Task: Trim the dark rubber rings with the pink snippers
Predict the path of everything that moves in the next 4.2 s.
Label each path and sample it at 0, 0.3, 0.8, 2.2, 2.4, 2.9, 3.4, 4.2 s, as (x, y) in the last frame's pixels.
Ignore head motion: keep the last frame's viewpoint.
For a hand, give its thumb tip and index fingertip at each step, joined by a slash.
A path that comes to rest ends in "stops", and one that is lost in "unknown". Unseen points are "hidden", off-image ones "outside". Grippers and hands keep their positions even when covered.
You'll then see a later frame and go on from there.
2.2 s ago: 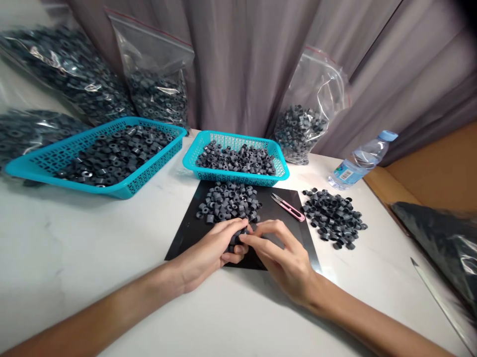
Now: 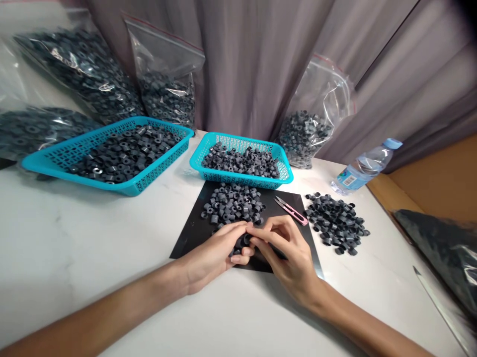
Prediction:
left hand: (248, 224)/(254, 229) (252, 224)/(257, 231) (252, 224)/(251, 234) (257, 226)/(255, 236) (256, 227)/(255, 234) (256, 226)/(257, 238) (256, 226)/(256, 239) (253, 219)/(251, 236)
right hand: (262, 241)/(249, 229) (266, 238)/(260, 229) (261, 245)/(258, 233) (268, 244)/(257, 237) (265, 247)/(253, 239) (263, 249)/(255, 233) (263, 251)/(259, 240) (264, 232)/(263, 229)

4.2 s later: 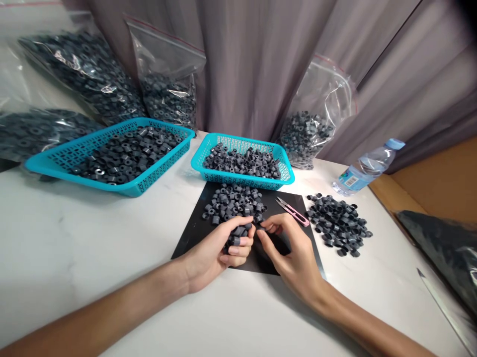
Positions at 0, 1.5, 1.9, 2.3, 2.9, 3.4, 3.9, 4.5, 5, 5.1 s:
handful of dark rubber rings: (238, 236) (241, 241) (241, 240) (227, 224) (230, 227) (233, 232) (237, 232) (243, 244) stops
left hand: (254, 219)/(252, 237) (254, 223)/(261, 236) (254, 221)/(262, 240) (243, 207)/(244, 219) (246, 211)/(245, 224) (249, 214)/(248, 228) (250, 215)/(255, 226) (255, 225)/(261, 234) (259, 224)/(266, 237) (259, 223)/(266, 238)
right hand: (266, 233)/(264, 230) (270, 235)/(258, 229) (263, 230)/(259, 219) (264, 229)/(261, 225) (264, 229)/(262, 223) (266, 227)/(263, 230) (270, 227)/(270, 228) (263, 234)/(259, 233) (284, 210)/(274, 207) (276, 212)/(275, 207)

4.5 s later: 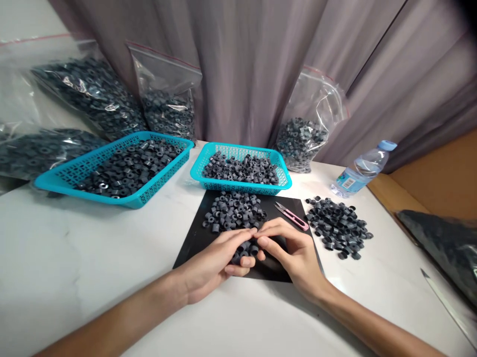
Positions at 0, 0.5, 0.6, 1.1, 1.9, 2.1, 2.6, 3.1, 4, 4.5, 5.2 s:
handful of dark rubber rings: (244, 251) (247, 249) (247, 250) (245, 245) (246, 251) (246, 253) (245, 252) (245, 252) (245, 252) (250, 257) (250, 259)
left hand: (255, 232)/(261, 240) (259, 230)/(266, 244) (258, 230)/(266, 245) (257, 228)/(265, 235) (258, 231)/(263, 237) (256, 231)/(258, 231) (255, 232)/(260, 241) (256, 233)/(265, 241) (250, 229)/(259, 238) (253, 233)/(262, 234) (255, 235)/(263, 240)
right hand: (263, 241)/(259, 240) (283, 216)/(274, 213) (275, 218)/(274, 213) (263, 241)/(262, 240) (264, 248)/(258, 240) (260, 252)/(252, 242) (261, 251)/(257, 240) (266, 252)/(259, 237) (257, 271)/(244, 262) (250, 271)/(249, 259) (251, 267)/(248, 259)

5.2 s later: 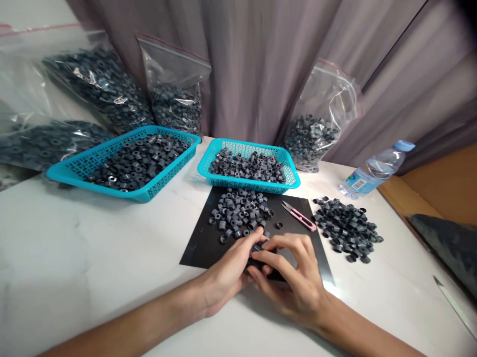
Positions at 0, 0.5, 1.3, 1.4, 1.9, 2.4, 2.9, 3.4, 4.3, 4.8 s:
handful of dark rubber rings: (256, 257) (248, 244) (245, 236) (245, 235) (243, 233) (248, 238) (255, 250) (254, 249) (252, 250) (252, 245)
left hand: (262, 232)/(270, 238) (258, 218)/(265, 237) (257, 214)/(264, 228) (255, 214)/(263, 228) (253, 215)/(259, 226) (257, 213)/(267, 233) (268, 221)/(272, 243) (265, 219)/(270, 243) (266, 226)/(269, 243) (262, 228)/(269, 241)
right hand: (258, 265)/(255, 257) (284, 222)/(287, 215) (284, 234)/(269, 223) (283, 238)/(267, 226) (277, 244)/(262, 237) (283, 236)/(272, 229) (276, 242)/(269, 234) (279, 241)/(278, 234) (272, 249)/(266, 242) (279, 238)/(270, 219)

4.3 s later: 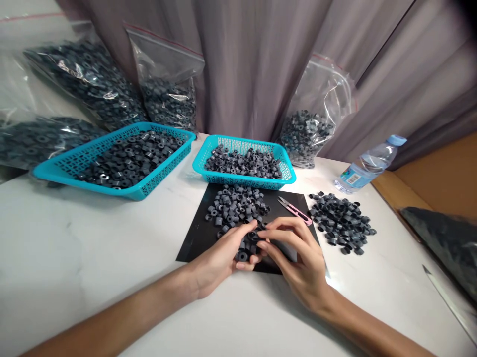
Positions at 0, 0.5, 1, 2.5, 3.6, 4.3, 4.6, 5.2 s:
handful of dark rubber rings: (247, 246) (247, 241) (245, 241) (246, 244) (247, 239) (249, 237) (249, 236) (252, 239)
left hand: (261, 221)/(265, 239) (257, 223)/(264, 237) (260, 217)/(264, 237) (264, 220)/(261, 236) (263, 215)/(264, 233) (269, 225)/(269, 239) (270, 226)/(264, 242) (272, 228)/(265, 243)
right hand: (267, 244)/(260, 237) (273, 233)/(265, 215) (270, 229)/(269, 222) (263, 252)/(259, 238) (271, 237)/(271, 229) (272, 239)/(274, 223) (276, 234)/(270, 231) (297, 203)/(298, 220)

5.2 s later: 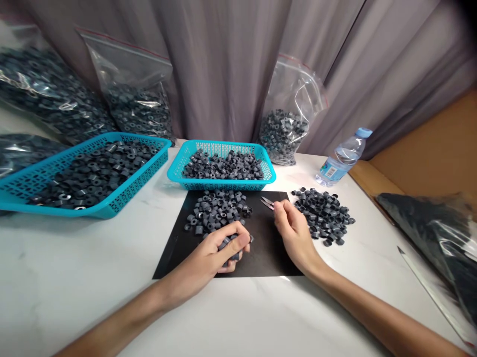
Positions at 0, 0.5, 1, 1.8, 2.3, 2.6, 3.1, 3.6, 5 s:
handful of dark rubber rings: (232, 249) (229, 249) (225, 192) hidden hidden hidden hidden hidden hidden
clear zip bag of rubber rings: (290, 112) (290, 112) (290, 112) (275, 116) (274, 122) (274, 122) (273, 123) (277, 120) (274, 117)
left hand: (251, 235)/(246, 251) (247, 228)/(244, 248) (241, 175)/(239, 191) (310, 73)/(307, 67) (297, 93)/(293, 91) unknown
right hand: (278, 205)/(281, 222) (285, 195)/(284, 202) (274, 193)/(279, 199) (281, 183)/(278, 192) (278, 186)/(276, 197) (277, 187)/(275, 198) (276, 188)/(276, 200) (271, 192)/(274, 200) (308, 63)/(307, 65)

